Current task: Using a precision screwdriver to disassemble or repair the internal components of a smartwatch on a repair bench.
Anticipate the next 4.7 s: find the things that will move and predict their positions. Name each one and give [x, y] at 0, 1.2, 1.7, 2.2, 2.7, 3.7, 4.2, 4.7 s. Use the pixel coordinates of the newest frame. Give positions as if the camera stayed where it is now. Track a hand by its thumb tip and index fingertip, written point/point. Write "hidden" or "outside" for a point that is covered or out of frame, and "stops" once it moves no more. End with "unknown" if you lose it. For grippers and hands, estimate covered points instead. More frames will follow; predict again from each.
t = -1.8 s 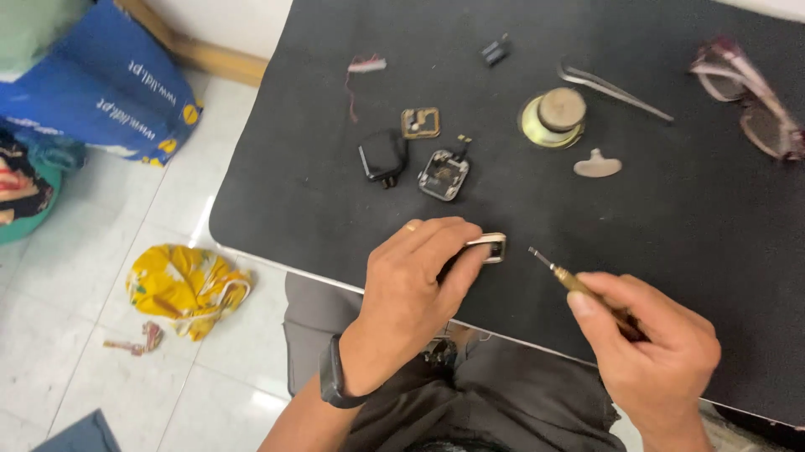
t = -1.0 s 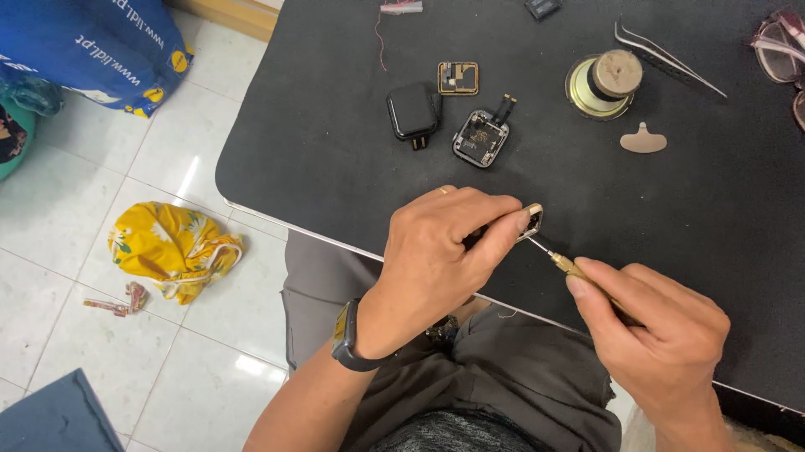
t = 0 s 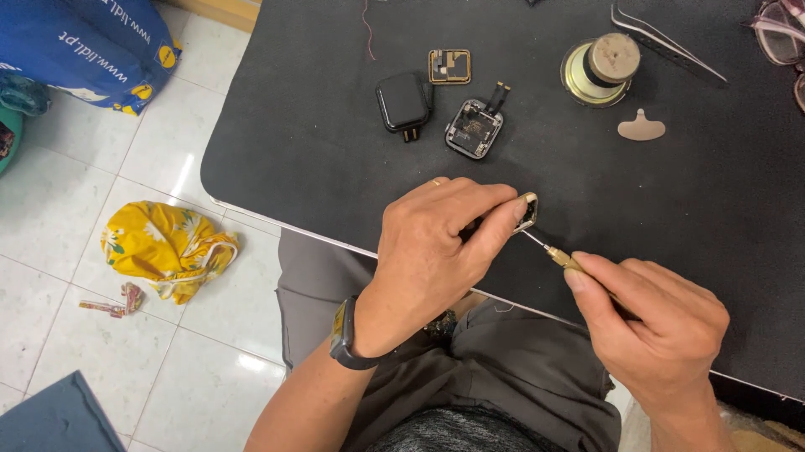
brass precision screwdriver: [580, 271] [575, 273] [574, 272] [574, 271] [578, 272] [594, 265] stops
left hand: [523, 201]/[514, 209] [529, 210]/[522, 216] [530, 209]/[521, 216] [523, 207]/[520, 215] [521, 207]/[522, 208] [505, 207]/[520, 190] [523, 225]/[531, 213] [531, 233]/[533, 219]
right hand: [580, 257]/[580, 264] [573, 256]/[571, 265] [568, 257]/[571, 263] [573, 256]/[570, 265] [575, 259]/[579, 267] [592, 257]/[597, 254] [604, 253]/[599, 255] [582, 261]/[597, 247]

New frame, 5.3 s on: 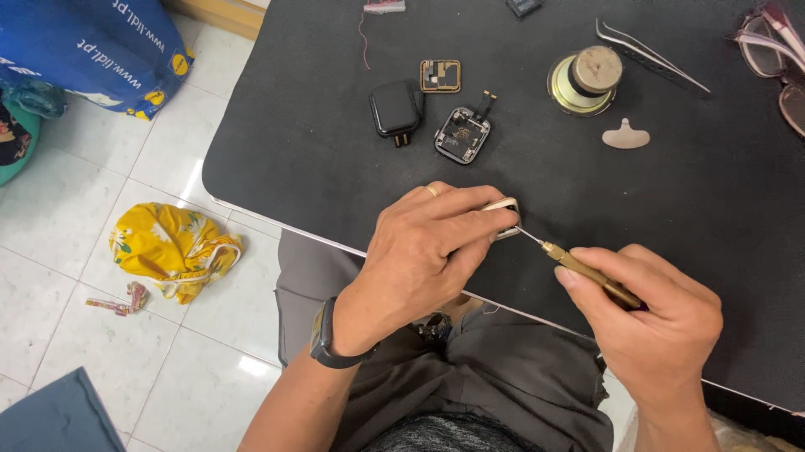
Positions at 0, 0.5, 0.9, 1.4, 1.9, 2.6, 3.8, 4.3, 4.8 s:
brass precision screwdriver: [577, 266] [569, 270] [565, 273] stops
right hand: [564, 262]/[578, 256] [559, 263]/[573, 257] [556, 262]/[567, 266] [554, 263]/[565, 268] stops

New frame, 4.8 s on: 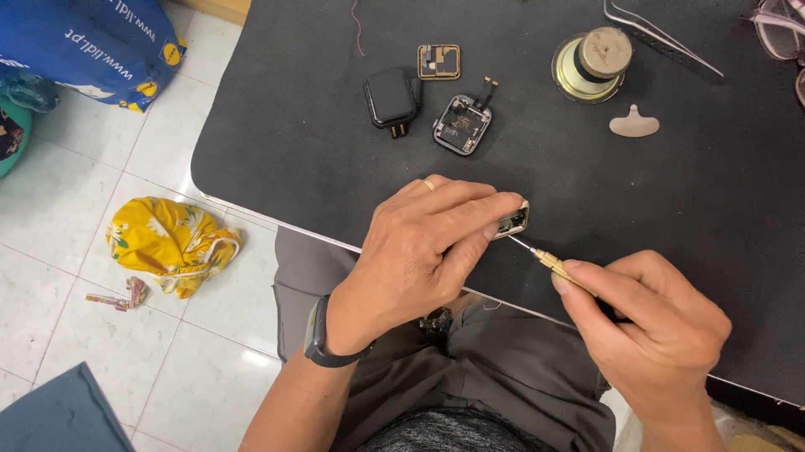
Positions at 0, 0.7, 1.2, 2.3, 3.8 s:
brass precision screwdriver: [567, 272] [571, 262] [564, 259] [556, 261] [586, 269]
left hand: [491, 218]/[518, 200] [484, 220]/[518, 206] [485, 221]/[517, 206] [486, 222]/[516, 208] [500, 228]/[530, 215]
right hand: [562, 262]/[569, 269] [577, 245]/[586, 279] [569, 255]/[562, 261] [571, 243]/[566, 280] [590, 258]/[591, 258]

